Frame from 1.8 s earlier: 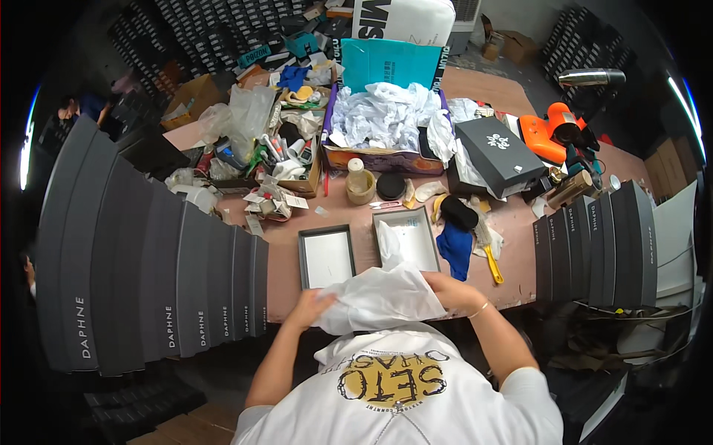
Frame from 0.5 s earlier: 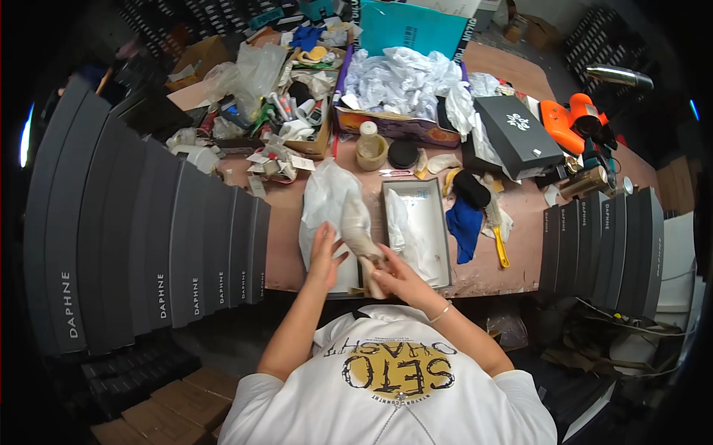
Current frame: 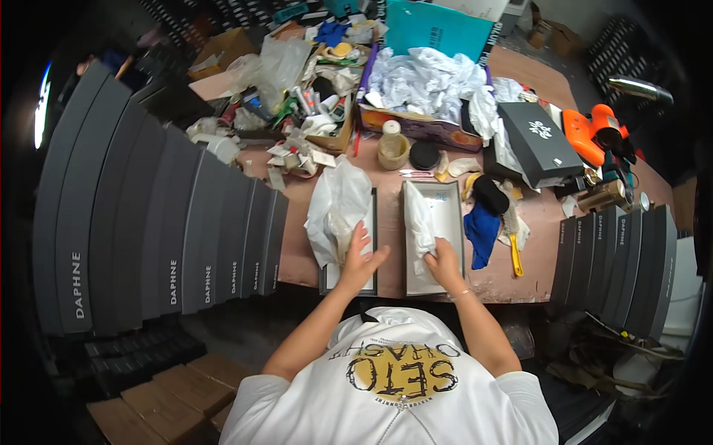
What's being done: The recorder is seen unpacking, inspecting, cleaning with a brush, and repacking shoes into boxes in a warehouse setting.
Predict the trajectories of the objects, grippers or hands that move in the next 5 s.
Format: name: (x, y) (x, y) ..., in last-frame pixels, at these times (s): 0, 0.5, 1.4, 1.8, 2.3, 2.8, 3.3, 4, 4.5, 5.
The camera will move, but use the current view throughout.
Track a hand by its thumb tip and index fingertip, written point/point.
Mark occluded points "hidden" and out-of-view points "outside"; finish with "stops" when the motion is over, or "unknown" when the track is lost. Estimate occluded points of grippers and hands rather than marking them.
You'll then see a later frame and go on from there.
beige slingback shoe with gold heel: hidden hidden (346, 267) (366, 264) (438, 271) (498, 274) (430, 250) (396, 236) (389, 235) (386, 245)
white translucent shoe bag: (420, 228) (401, 239) (358, 268) (376, 269) (424, 259) (432, 222) stops
white tissue paper sheet: hidden hidden hidden hidden hidden (493, 236) (401, 213) (367, 199) (359, 202) (350, 226)
left hand: (380, 243)/(365, 225) (350, 221)/(378, 219) (288, 253)/(313, 241) (305, 241)/(337, 232) (359, 244)/(364, 239) (433, 271)/(441, 251) (394, 225)/(405, 227) (359, 218)/(373, 213) (354, 226)/(371, 216) (331, 236)/(351, 216)
right hand: (426, 255)/(428, 244) (381, 292)/(373, 275) (391, 294)/(394, 281) (418, 277)/(402, 267) (457, 286)/(448, 274) (512, 287)/(500, 282) (453, 257)/(433, 257) (447, 259)/(412, 256) (448, 262)/(413, 256) (449, 252)/(425, 249)

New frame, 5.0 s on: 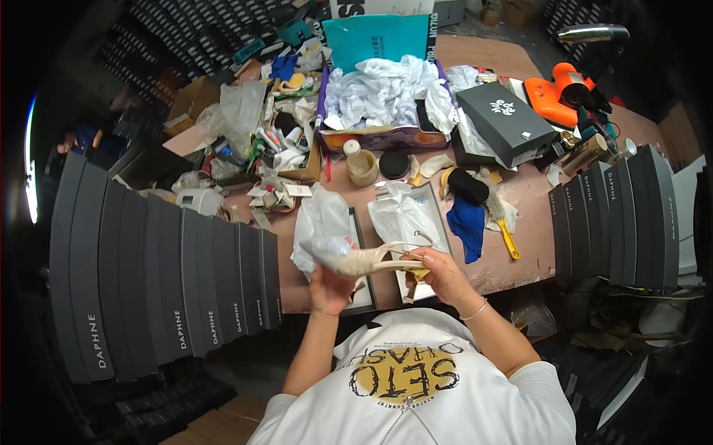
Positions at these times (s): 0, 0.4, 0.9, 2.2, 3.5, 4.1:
beige slingback shoe with gold heel: (364, 261) (376, 288) (351, 296) (353, 268) (385, 292) (388, 293)
white tissue paper sheet: (326, 250) (347, 324) hidden (377, 296) (380, 242) (377, 248)
left hand: (311, 263)/(329, 240) (382, 302)/(381, 262) (360, 312)/(342, 282) (332, 256)/(339, 242) (351, 255)/(385, 250) (361, 245)/(383, 246)
right hand: (424, 255)/(402, 257) (392, 249)/(388, 267) (358, 266)/(356, 282) (392, 268)/(386, 265) (389, 261)/(390, 225) (389, 273)/(388, 269)

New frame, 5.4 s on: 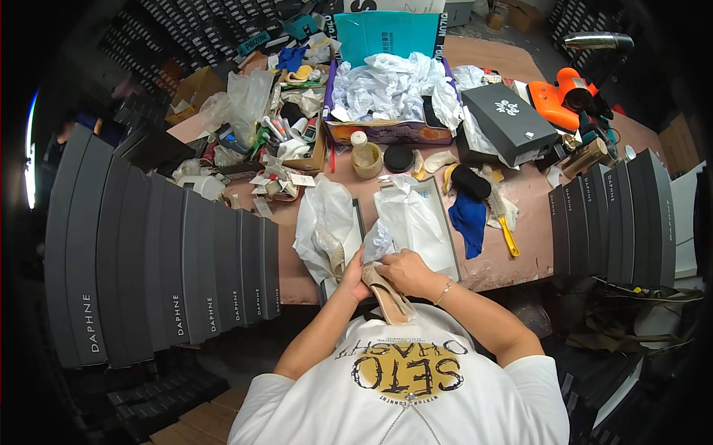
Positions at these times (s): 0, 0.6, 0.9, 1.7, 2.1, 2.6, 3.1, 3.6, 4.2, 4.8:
white tissue paper sheet: (379, 240) (386, 241) (381, 243) (393, 240) (386, 233) (392, 235) (391, 241) (382, 240) (375, 245) (375, 229)
left hand: (363, 244)/(381, 243) (365, 240)/(383, 240) (362, 245)/(381, 246) (368, 232)/(384, 234) (359, 232)/(376, 233) (367, 236)/(385, 236) (364, 239)/(386, 239) (350, 237)/(381, 234) (354, 246)/(372, 238) (365, 235)/(382, 230)
right hand: (386, 278)/(386, 274) (389, 270)/(391, 269) (403, 271)/(403, 263) (367, 250)/(370, 268) (359, 250)/(365, 269) (366, 258)/(373, 265) (404, 295)/(391, 273) (410, 253)/(416, 224) (395, 262)/(381, 243) (385, 242)/(380, 213)

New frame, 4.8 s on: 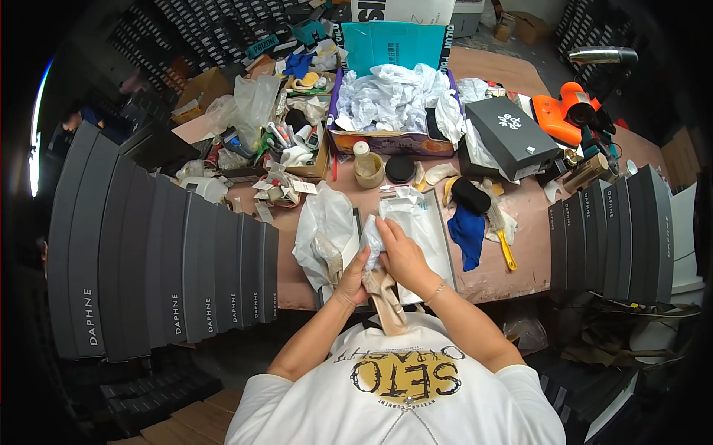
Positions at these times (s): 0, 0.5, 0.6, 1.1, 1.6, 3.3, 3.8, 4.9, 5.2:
beige slingback shoe with gold heel: (382, 290) (385, 296) (384, 296) (372, 298) (367, 313) (375, 305) (375, 303) (375, 306) (378, 308)
white tissue paper sheet: (373, 240) (384, 244) (387, 245) (384, 256) (389, 270) (388, 253) (392, 252) (399, 261) (400, 263)
left hand: (363, 246)/(381, 241) (363, 242)/(389, 243) (366, 244)/(390, 244) (370, 242)/(389, 249) (372, 256)/(394, 263) (346, 255)/(387, 256) (370, 286)/(377, 267) (378, 298)/(379, 279) (380, 298)/(380, 281)
right hand: (382, 253)/(379, 224) (396, 268)/(395, 245) (395, 272)/(392, 262) (404, 274)/(404, 267) (398, 256)/(398, 251) (411, 244)/(409, 245) (414, 242)/(407, 245) (421, 238)/(413, 241) (427, 240)/(418, 242)

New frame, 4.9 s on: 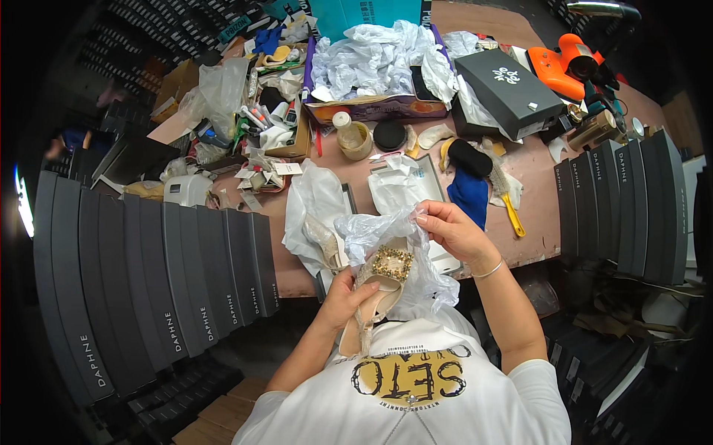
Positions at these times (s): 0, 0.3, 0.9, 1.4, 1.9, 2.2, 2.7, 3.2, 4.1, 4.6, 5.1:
beige slingback shoe with gold heel: (375, 293) (379, 295) (365, 294) (361, 278) (345, 263) (331, 252) (347, 254) (364, 256) (410, 271) (420, 271) (413, 260)
white tissue paper sheet: (396, 245) (397, 247) (384, 250) (385, 241) (396, 241) (382, 233) (402, 229) (403, 220) (410, 228) (444, 226) (441, 228)
left hand: (377, 285)/(377, 262) (379, 284)/(378, 264) (376, 257)/(371, 229) (376, 248)/(374, 225) (361, 242)/(369, 217) (335, 244)/(347, 215) (351, 245)/(358, 210) (368, 239)/(369, 209) (409, 240)/(397, 209) (413, 233)/(411, 204) (418, 233)/(413, 198)
right hand: (418, 218)/(409, 221) (425, 219)/(415, 222) (402, 243)/(373, 224) (397, 276)/(388, 264) (437, 235)/(434, 202) (472, 221)/(473, 199) (442, 217)/(445, 206) (442, 218)/(446, 212) (419, 271)/(418, 254) (472, 233)/(462, 224) (447, 239)/(454, 210)

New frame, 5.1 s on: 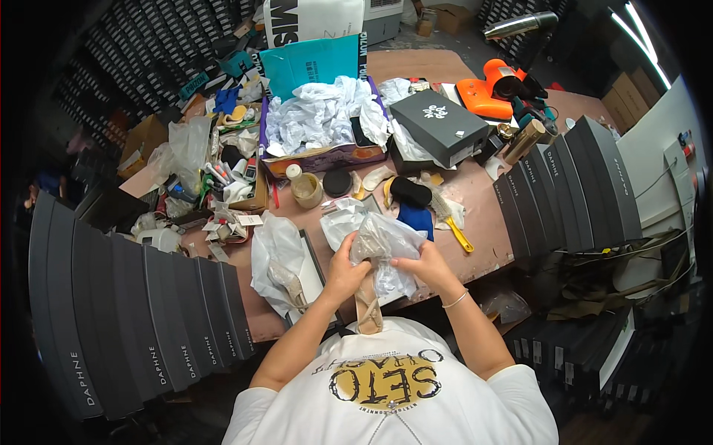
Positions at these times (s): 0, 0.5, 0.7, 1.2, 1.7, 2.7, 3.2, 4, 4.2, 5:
white tissue paper sheet: (389, 253) (392, 254) (392, 250) (390, 244) (379, 252) (374, 246) (365, 246) (364, 258) (368, 259) (354, 249)
left hand: (370, 260)/(361, 231) (380, 264)/(366, 243) (378, 262)/(365, 242) (373, 266)/(360, 243) (365, 266)/(354, 244) (359, 262)/(349, 245) (356, 263)/(346, 248) (361, 266)/(356, 245) (366, 267)/(356, 242) (358, 269)/(349, 237)
right hand: (395, 259)/(398, 235) (403, 251)/(401, 245) (411, 235)/(412, 227) (397, 236)/(402, 220) (411, 245)/(392, 235) (399, 233)/(395, 230) (382, 239)/(381, 226) (372, 295)/(369, 272) (382, 282)/(383, 264) (368, 262)/(365, 230)

